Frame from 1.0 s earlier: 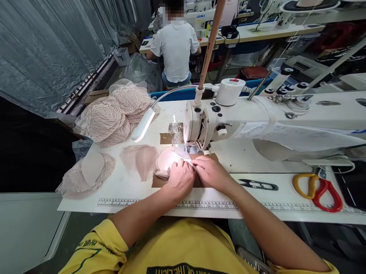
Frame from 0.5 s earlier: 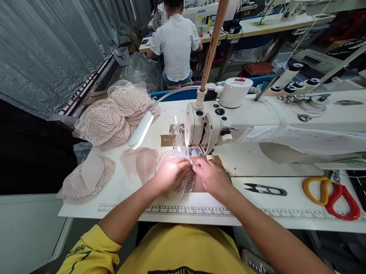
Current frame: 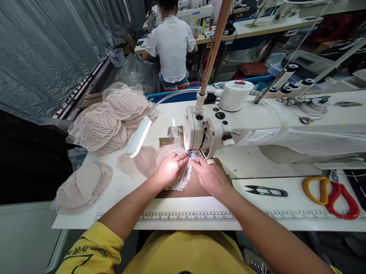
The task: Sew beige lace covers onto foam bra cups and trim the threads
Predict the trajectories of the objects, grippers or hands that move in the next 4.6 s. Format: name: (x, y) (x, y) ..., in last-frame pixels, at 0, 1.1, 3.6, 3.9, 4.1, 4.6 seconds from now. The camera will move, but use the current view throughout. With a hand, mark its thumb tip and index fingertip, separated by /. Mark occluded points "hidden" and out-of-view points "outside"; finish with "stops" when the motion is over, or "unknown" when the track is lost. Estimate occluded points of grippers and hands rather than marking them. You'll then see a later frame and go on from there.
beige foam bra cup with lace cover: (173, 167) (170, 160) (196, 236) (212, 258) (217, 260) (212, 235)
left hand: (187, 164)/(191, 159) (179, 162)/(178, 150) unknown
right hand: (202, 169)/(189, 161) (197, 169)/(189, 164) (208, 249)/(210, 239) outside/(214, 249) (244, 264)/(226, 240) (232, 214)/(223, 213)

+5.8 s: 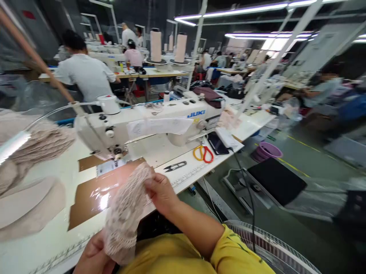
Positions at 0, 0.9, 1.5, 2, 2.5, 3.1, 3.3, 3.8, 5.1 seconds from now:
beige foam bra cup with lace cover: (126, 213) (116, 239) (108, 236) (110, 234) (110, 227) (109, 219) (102, 210) (94, 184) (96, 175)
left hand: (123, 236)/(119, 240) (115, 234)/(116, 226) (107, 230)/(113, 220) (105, 214)/(112, 216) (108, 208)/(111, 214) (108, 197)/(109, 207) (89, 188)/(92, 194) (110, 178)/(114, 182) (111, 170)/(117, 170)
right hand: (144, 181)/(147, 182) (118, 217)/(124, 220) (114, 212)/(121, 215) (114, 206)/(122, 209) (112, 201)/(116, 205) (110, 192)/(118, 197) (113, 181)/(118, 184) (123, 171)/(117, 175) (127, 172)/(119, 171)

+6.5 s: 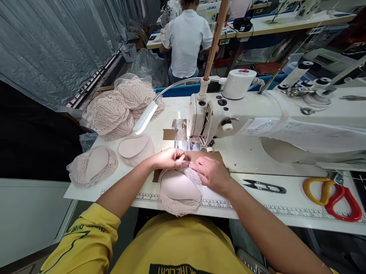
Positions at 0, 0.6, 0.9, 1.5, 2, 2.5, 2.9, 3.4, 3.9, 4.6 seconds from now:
beige foam bra cup with lace cover: (181, 190) (182, 184) (183, 181) (177, 170) (171, 162) stops
left hand: (188, 168)/(177, 162) (180, 165)/(182, 165) (189, 170)/(194, 164) (182, 161)/(193, 151) (185, 162)/(183, 166) (181, 161)/(181, 163) (183, 170)/(190, 170) (183, 170)/(191, 169) (182, 169)/(192, 163) (182, 166)/(191, 158)
right hand: (195, 170)/(189, 168) (201, 163)/(199, 168) (202, 163)/(193, 158) (200, 160)/(194, 156) (203, 160)/(196, 160) (198, 171)/(190, 170) (205, 179)/(193, 173) (204, 178)/(192, 173) (202, 174)/(193, 169) (204, 174)/(194, 172)

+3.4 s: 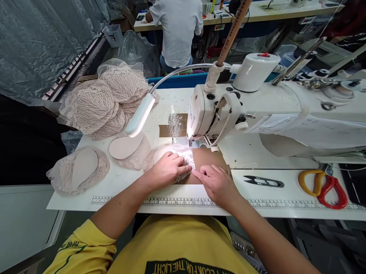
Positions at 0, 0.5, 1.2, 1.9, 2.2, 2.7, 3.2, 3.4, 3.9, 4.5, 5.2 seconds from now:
beige foam bra cup with lace cover: (170, 162) (170, 163) (169, 162) (167, 146) (169, 145) (166, 141) (171, 153) (173, 162) (173, 161) (174, 155) (173, 148)
left hand: (184, 170)/(191, 168) (183, 169)/(193, 162) (182, 165)/(191, 156) (179, 151)/(189, 144) (182, 155)/(191, 152) (180, 148)/(189, 144) (178, 151)/(180, 147) (180, 155)/(178, 155) (184, 157)/(189, 153) (183, 157)/(191, 150) (186, 154)/(192, 148)
right hand: (205, 177)/(193, 172) (203, 172)/(193, 168) (205, 172)/(195, 171) (200, 159)/(192, 157) (200, 158)/(191, 155) (200, 156)/(189, 149) (203, 155)/(191, 150) (204, 154)/(193, 151) (200, 156)/(191, 152) stops

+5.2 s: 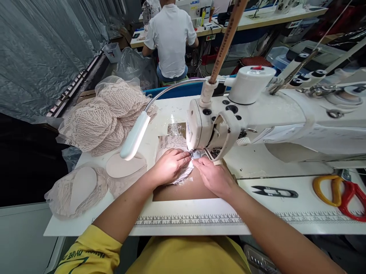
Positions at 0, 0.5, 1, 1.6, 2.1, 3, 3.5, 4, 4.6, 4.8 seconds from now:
beige foam bra cup with lace cover: (173, 160) (173, 158) (173, 159) (173, 158) (172, 159) (171, 158) (171, 157) (170, 157) (169, 154) (169, 154)
left hand: (188, 166)/(193, 159) (186, 166)/(190, 156) (188, 172)/(193, 167) (185, 170)/(192, 162) (185, 174)/(181, 173) (188, 169)/(190, 164) (189, 168)/(191, 163) (188, 166)/(189, 156) (188, 175)/(192, 170) (187, 172)/(191, 168)
right hand: (202, 167)/(192, 162) (202, 166)/(192, 159) (200, 168)/(191, 165) (201, 168)/(191, 162) (202, 169)/(194, 165) (199, 176)/(191, 177) (201, 175)/(193, 175) (202, 166)/(192, 160) (201, 169)/(191, 167) (201, 170)/(192, 167)

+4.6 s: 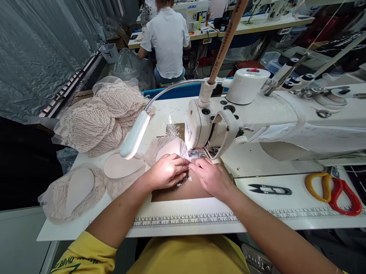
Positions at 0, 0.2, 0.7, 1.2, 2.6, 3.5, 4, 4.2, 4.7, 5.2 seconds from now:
beige foam bra cup with lace cover: (168, 155) (168, 154) (169, 147) (159, 141) stops
beige foam bra cup with lace cover: (124, 172) (124, 172) (124, 172) (124, 172) (189, 209) (185, 194) (185, 195) (185, 194) (183, 187) (182, 184)
left hand: (187, 175)/(190, 170) (186, 171)/(189, 167) (182, 159)/(186, 153) (171, 151)/(174, 146) (191, 191)/(192, 181) (180, 168)/(184, 165) (187, 175)/(189, 171) (189, 177)/(192, 171) (189, 174)/(191, 161) (188, 172)/(192, 159)
right hand: (199, 169)/(190, 167) (200, 169)/(191, 167) (198, 166)/(188, 161) (195, 168)/(189, 162) (201, 170)/(192, 166) (195, 180)/(194, 182) (196, 176)/(199, 181) (196, 174)/(193, 170) (196, 170)/(191, 164) (197, 167)/(192, 161)

